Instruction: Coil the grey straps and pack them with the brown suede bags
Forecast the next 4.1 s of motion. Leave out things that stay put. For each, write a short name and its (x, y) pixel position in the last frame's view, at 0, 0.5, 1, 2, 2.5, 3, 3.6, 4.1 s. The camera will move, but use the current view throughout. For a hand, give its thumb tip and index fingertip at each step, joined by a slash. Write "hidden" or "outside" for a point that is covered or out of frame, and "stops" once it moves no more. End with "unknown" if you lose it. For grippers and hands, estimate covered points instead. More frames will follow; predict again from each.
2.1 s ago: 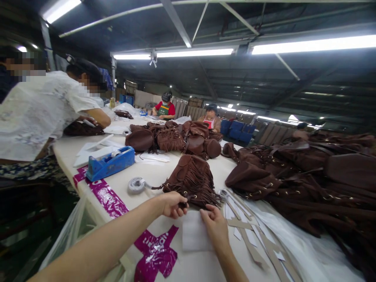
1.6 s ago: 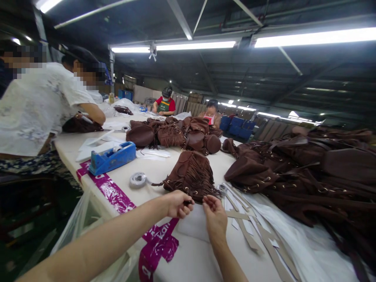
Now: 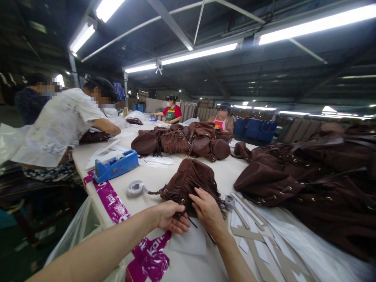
white wrapping sheet: (191, 240) (191, 240) (191, 240) (175, 261) (197, 252) (192, 243) (182, 224) (180, 222)
left hand: (184, 206)/(188, 217) (183, 207)/(185, 217) (183, 206)/(185, 217) (182, 203)/(180, 207) (178, 216)/(179, 218) (180, 207)/(180, 208) (180, 213)/(179, 210) (179, 212)/(176, 215)
right hand: (195, 204)/(187, 198) (183, 207)/(175, 198) (192, 206)/(183, 195) (193, 270)/(188, 273) (205, 256)/(210, 240) (195, 239)/(196, 236) (181, 212)/(181, 210) (180, 211)/(180, 209)

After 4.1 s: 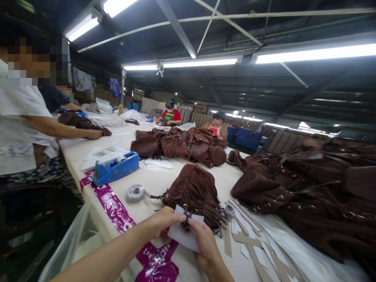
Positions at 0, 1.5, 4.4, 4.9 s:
right hand: (188, 218)/(186, 215) (187, 220)/(189, 232) unknown

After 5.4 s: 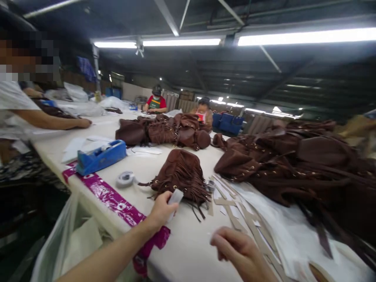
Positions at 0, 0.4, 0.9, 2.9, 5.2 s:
brown fringed suede bag: (131, 133) (131, 133) (131, 133) (131, 133) (153, 130)
white wrapping sheet: (175, 201) (177, 202) (176, 207) (179, 210) hidden
left hand: (176, 205)/(177, 202) (178, 210)/(180, 205) (181, 202)/(180, 204) (171, 216)/(172, 222) (160, 130)/(162, 131)
right hand: (216, 239)/(218, 255) (181, 205)/(185, 216) (181, 210)/(184, 213) (181, 215)/(178, 217) unknown

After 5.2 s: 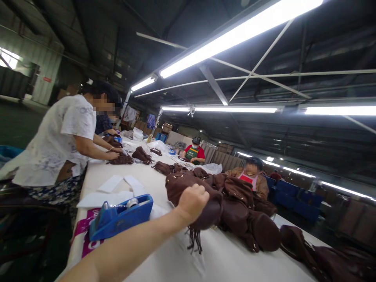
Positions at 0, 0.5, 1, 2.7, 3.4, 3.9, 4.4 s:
brown fringed suede bag: (195, 202) outside outside outside hidden hidden outside
left hand: (202, 201)/(204, 203) outside outside outside/(144, 254) (177, 242)/(177, 232) (171, 220)/(176, 204) outside/(209, 278)

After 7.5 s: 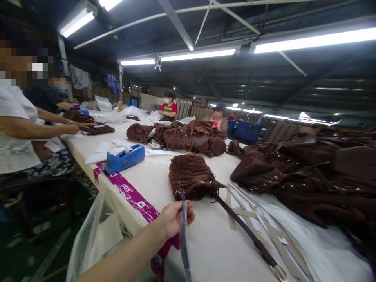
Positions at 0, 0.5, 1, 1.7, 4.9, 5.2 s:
long grey-sleeved strap: (184, 235) (191, 232) (194, 219) (195, 224) (214, 236) (205, 232)
left hand: (186, 204)/(188, 202) (190, 206)/(190, 203) (183, 197)/(189, 205) (186, 195)/(191, 199) (206, 236)/(198, 239) (196, 221)/(190, 225)

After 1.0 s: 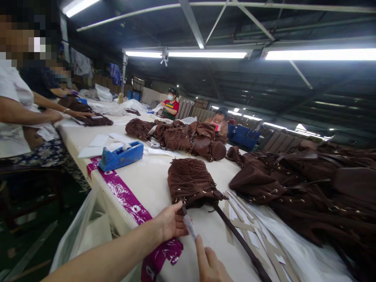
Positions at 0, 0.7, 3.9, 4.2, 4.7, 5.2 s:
long grey-sleeved strap: (192, 230) (193, 235) (213, 252) (203, 245) (214, 271) (215, 246)
left hand: (181, 204)/(188, 213) (185, 201)/(189, 207) (205, 253)/(196, 255) (194, 234)/(187, 237) (184, 240)/(190, 254) (205, 229)/(204, 234)

